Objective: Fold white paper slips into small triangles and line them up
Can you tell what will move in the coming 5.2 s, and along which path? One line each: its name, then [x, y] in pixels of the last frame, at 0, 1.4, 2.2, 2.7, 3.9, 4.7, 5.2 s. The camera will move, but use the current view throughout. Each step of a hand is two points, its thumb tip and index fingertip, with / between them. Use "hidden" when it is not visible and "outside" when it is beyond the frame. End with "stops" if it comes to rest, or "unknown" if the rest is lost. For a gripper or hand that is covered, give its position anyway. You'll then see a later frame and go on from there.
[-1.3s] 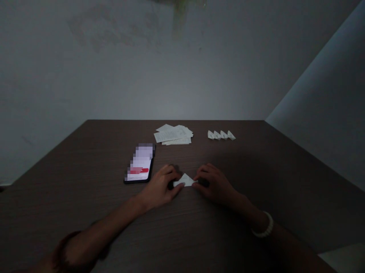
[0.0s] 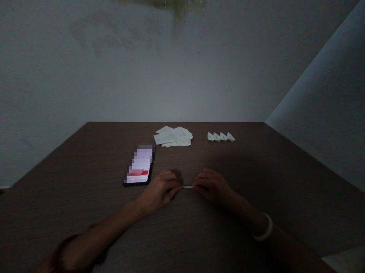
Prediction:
right hand: [194, 187]/[193, 188] [204, 186]/[199, 184] [198, 183]/[197, 183] [199, 185]/[193, 186] [196, 187]/[193, 186] [193, 189]/[192, 189] [196, 193]/[186, 195]

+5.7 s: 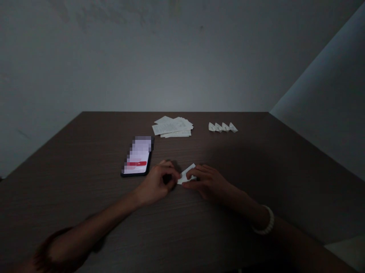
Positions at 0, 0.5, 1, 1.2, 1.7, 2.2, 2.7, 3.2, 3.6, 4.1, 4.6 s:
left hand: [177, 179]/[181, 182] [172, 186]/[180, 189] [173, 188]/[178, 189] [173, 187]/[178, 189] [172, 189]/[179, 189] [171, 187]/[177, 186] [181, 189]/[182, 187] [184, 185]/[186, 185] [183, 185]/[185, 185] [185, 188]/[188, 186] [186, 185]/[188, 189]
right hand: [195, 186]/[183, 186] [195, 186]/[184, 186] [194, 185]/[182, 186] [194, 186]/[182, 186] [197, 179]/[185, 178] [195, 172]/[189, 167] [195, 171]/[192, 161] [195, 175]/[188, 166] [197, 178]/[192, 179] [195, 181]/[192, 182] [198, 185]/[192, 188]

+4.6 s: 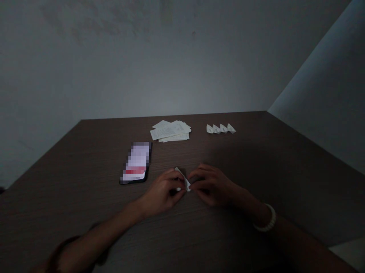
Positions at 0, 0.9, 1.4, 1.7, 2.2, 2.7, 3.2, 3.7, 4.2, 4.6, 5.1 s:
left hand: [185, 190]/[188, 194] [184, 187]/[186, 190] [184, 185]/[186, 188] [181, 187]/[187, 189] [179, 195]/[187, 194] [181, 195]/[190, 189] [181, 195]/[189, 190] [181, 196]/[189, 192] [181, 196]/[189, 190] [180, 188]/[186, 184] [175, 185]/[183, 175]
right hand: [198, 190]/[192, 193] [197, 193]/[193, 195] [196, 195]/[190, 194] [197, 193]/[191, 191] [197, 192]/[191, 189] [197, 191]/[191, 188] [198, 193]/[190, 190] [198, 193]/[190, 186] [198, 192]/[190, 188] [194, 184]/[195, 186] [193, 183]/[190, 175]

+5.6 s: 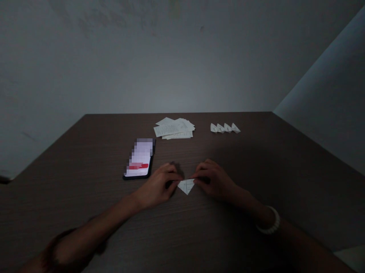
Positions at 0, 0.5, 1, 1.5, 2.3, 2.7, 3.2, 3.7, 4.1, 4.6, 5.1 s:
folded white paper slip: [186, 185] [186, 186] [186, 185] [187, 184] [186, 177] stops
left hand: [179, 182]/[185, 185] [177, 189]/[184, 185] [178, 183]/[180, 185] [179, 184]/[177, 186] [179, 185]/[182, 185] [178, 181]/[182, 177] [178, 180]/[180, 178] [177, 179]/[181, 174] [177, 178]/[178, 179] [178, 179]/[182, 182] [177, 179]/[181, 183]
right hand: [195, 181]/[191, 179] [197, 186]/[193, 185] [194, 182]/[196, 180] [194, 179]/[197, 179] [199, 185]/[188, 184] [198, 187]/[192, 187] [192, 186]/[193, 185] [190, 185]/[188, 182] [190, 184]/[188, 183] [187, 184]/[186, 181] [188, 183]/[187, 180]

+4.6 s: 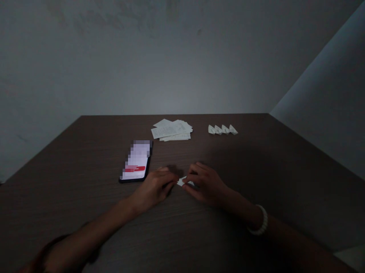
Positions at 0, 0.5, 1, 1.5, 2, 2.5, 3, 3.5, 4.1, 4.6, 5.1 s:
left hand: [176, 181]/[179, 184] [174, 181]/[179, 185] [174, 182]/[178, 187] [175, 182]/[180, 185] [174, 189]/[178, 190] [174, 188]/[174, 189] [174, 189]/[176, 187] stops

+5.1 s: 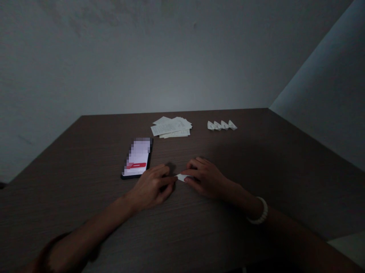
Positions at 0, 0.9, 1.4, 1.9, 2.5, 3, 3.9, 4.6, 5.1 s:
left hand: [173, 183]/[179, 183] [182, 198]/[180, 171] [180, 192]/[180, 171] [176, 187]/[180, 185] [175, 182]/[177, 185] [176, 178]/[177, 182] [174, 177]/[177, 180] [167, 184]/[175, 182] [167, 184]/[173, 184]
right hand: [187, 179]/[181, 174] [190, 182]/[184, 175] [188, 184]/[183, 177] [188, 183]/[188, 183] [188, 183]/[186, 180] [188, 183]/[188, 183] [188, 186]/[178, 184] [188, 186]/[178, 182] [188, 185]/[176, 181]

